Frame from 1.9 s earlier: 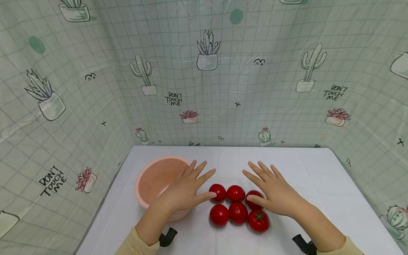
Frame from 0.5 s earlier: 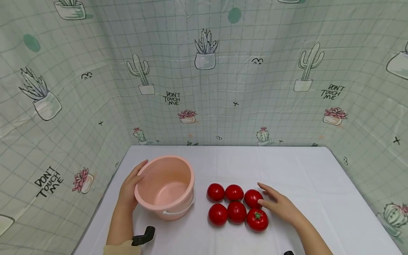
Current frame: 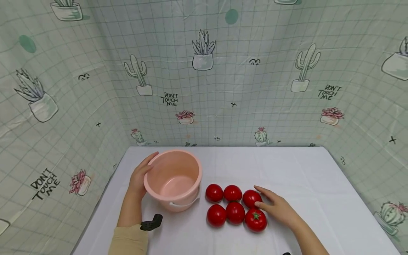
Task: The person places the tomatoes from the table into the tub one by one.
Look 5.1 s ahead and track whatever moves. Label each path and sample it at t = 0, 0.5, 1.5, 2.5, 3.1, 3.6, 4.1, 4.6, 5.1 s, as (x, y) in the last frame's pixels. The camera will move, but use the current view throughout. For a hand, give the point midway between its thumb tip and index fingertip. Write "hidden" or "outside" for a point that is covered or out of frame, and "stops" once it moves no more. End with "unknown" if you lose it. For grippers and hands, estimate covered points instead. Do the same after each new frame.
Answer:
red tomato: (252, 198) (251, 198) (248, 181) (196, 151) (172, 166) (168, 176) (172, 181) (176, 188) (176, 188)
right hand: (255, 193) (254, 194) (251, 177) (202, 148) (175, 163) (170, 174) (175, 179) (175, 178) (179, 161)

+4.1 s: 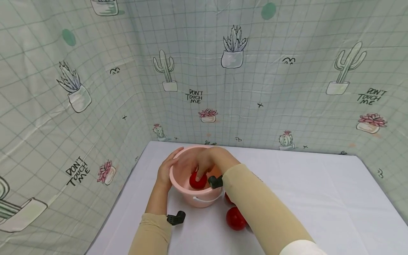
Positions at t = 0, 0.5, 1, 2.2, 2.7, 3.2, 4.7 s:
red tomato: (198, 181) (201, 188) stops
red tomato with green stem: (277, 229) (277, 229) (277, 229) (277, 229) (277, 229) (282, 224) (266, 168)
right hand: (196, 178) (196, 177) (202, 160) (268, 206) (269, 216) (272, 213) (258, 169)

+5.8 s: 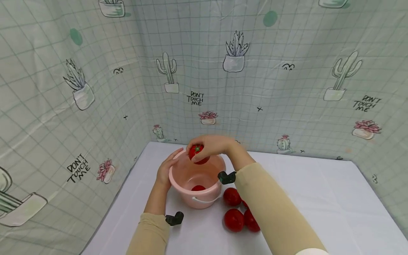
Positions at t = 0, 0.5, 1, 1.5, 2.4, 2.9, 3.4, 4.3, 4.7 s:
red tomato with green stem: (199, 154) (193, 167) (195, 181) (187, 182) (204, 178) stops
right hand: (193, 158) (187, 171) (190, 178) (189, 179) (207, 168) (241, 173) (255, 187) (251, 195) (251, 197)

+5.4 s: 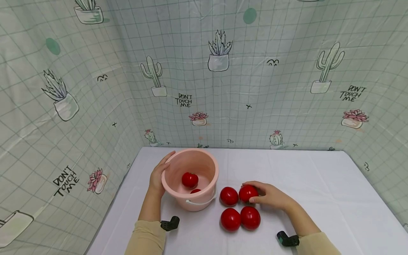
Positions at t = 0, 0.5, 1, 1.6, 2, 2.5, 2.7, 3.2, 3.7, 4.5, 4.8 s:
red tomato: (249, 194) (250, 188) (250, 174) (239, 158) (225, 152) (207, 156) (199, 160) (186, 169) (188, 176) (185, 187) (185, 187)
right hand: (247, 190) (249, 184) (249, 172) (237, 156) (224, 150) (205, 155) (197, 157) (184, 168) (182, 175) (185, 175) (186, 173)

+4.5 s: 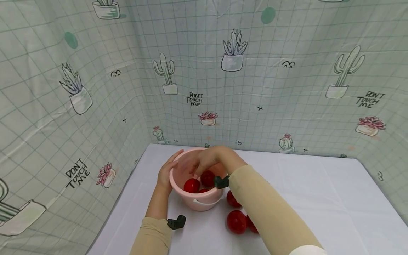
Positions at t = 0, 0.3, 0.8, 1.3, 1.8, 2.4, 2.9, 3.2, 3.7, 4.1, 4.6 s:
red tomato: (251, 225) (251, 225) (251, 225) (251, 225) (251, 225) (251, 225) (259, 222) (260, 222) (261, 213) (262, 206) (256, 194)
right hand: (193, 175) (195, 173) (207, 166) (242, 177) (257, 204) (255, 215) (254, 217) (255, 217) (257, 208) (258, 202) (253, 190)

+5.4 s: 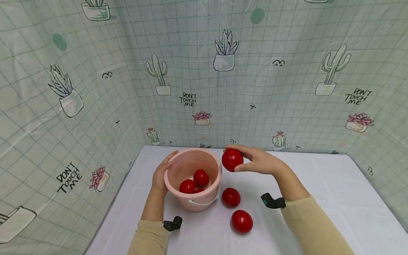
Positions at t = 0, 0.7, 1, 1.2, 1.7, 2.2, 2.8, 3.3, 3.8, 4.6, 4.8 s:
red tomato: (232, 160) (208, 159) (200, 163) (197, 165) (192, 170) (200, 183) (207, 181) stops
right hand: (230, 158) (206, 158) (199, 162) (195, 164) (190, 171) (189, 174) (189, 169) (204, 159) (229, 170) (230, 191) (230, 193)

